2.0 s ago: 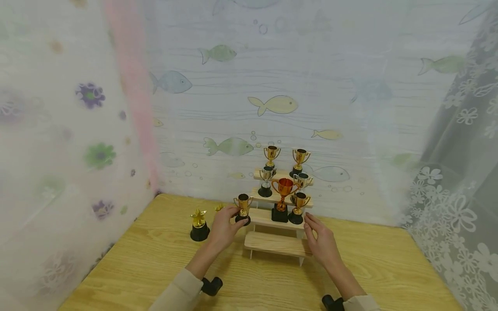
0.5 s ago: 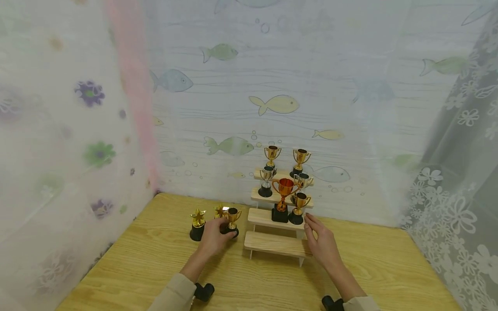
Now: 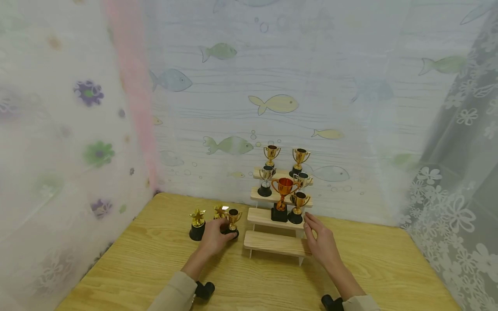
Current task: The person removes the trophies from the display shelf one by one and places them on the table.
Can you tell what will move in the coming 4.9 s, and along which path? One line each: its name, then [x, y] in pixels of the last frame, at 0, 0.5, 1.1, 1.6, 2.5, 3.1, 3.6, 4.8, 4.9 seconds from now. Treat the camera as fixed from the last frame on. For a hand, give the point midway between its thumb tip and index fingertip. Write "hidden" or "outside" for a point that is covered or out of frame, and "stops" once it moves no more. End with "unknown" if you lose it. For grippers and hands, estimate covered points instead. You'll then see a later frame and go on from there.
left hand: [233, 230] [234, 229] [234, 231] [234, 233] [230, 236] [231, 241] [242, 234] [273, 211] [274, 210]

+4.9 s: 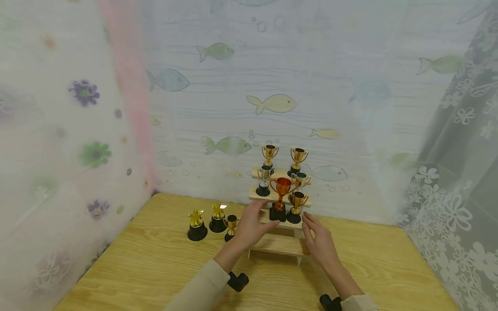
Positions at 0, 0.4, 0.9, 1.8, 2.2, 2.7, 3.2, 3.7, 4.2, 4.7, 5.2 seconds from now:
large red-bronze cup trophy: [281, 199] [281, 199] [280, 199] [280, 199] [280, 199] [278, 201] [276, 203] [271, 205] [266, 207] [259, 210] [247, 212]
left hand: [272, 210] [277, 208] [279, 206] [281, 209] [280, 211] [278, 213] [276, 216] [271, 217] [265, 220] [259, 225] [248, 226]

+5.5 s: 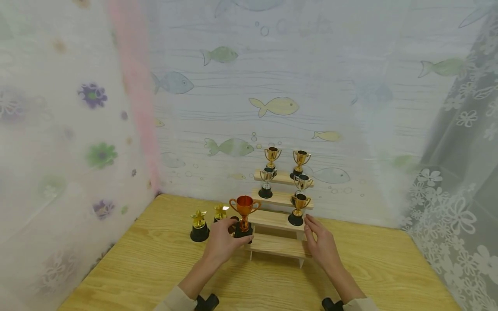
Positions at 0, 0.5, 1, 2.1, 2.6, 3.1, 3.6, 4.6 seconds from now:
large red-bronze cup trophy: [244, 217] [233, 224] [222, 227] stops
left hand: [244, 229] [234, 234] [224, 239] [219, 241] [220, 240] [219, 243] [219, 241] [250, 232]

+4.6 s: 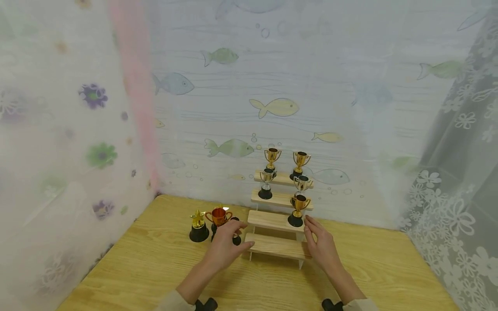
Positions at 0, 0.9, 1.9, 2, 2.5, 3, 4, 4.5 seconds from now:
small gold cup trophy: [298, 211] [298, 211] [298, 211] [298, 211] [298, 210] [298, 209] [290, 212] [284, 213]
left hand: [250, 233] [274, 224] [291, 217] [292, 216] [295, 214] [296, 214] [290, 217] [285, 218]

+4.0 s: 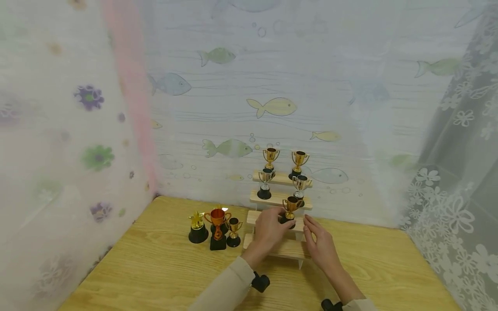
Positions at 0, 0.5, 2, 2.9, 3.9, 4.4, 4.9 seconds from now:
small gold cup trophy: [289, 212] [283, 213] [263, 222] [245, 231] [220, 238] [203, 241] [201, 239]
left hand: [289, 217] [284, 218] [263, 229] [245, 238] [220, 245] [204, 247] [199, 245]

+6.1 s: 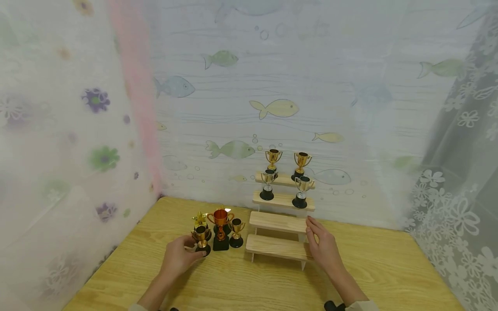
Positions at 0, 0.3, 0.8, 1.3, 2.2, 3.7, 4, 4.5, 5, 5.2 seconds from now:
left hand: [199, 248] [199, 252] [220, 256] [239, 240] [261, 208] [265, 191] [266, 192] stops

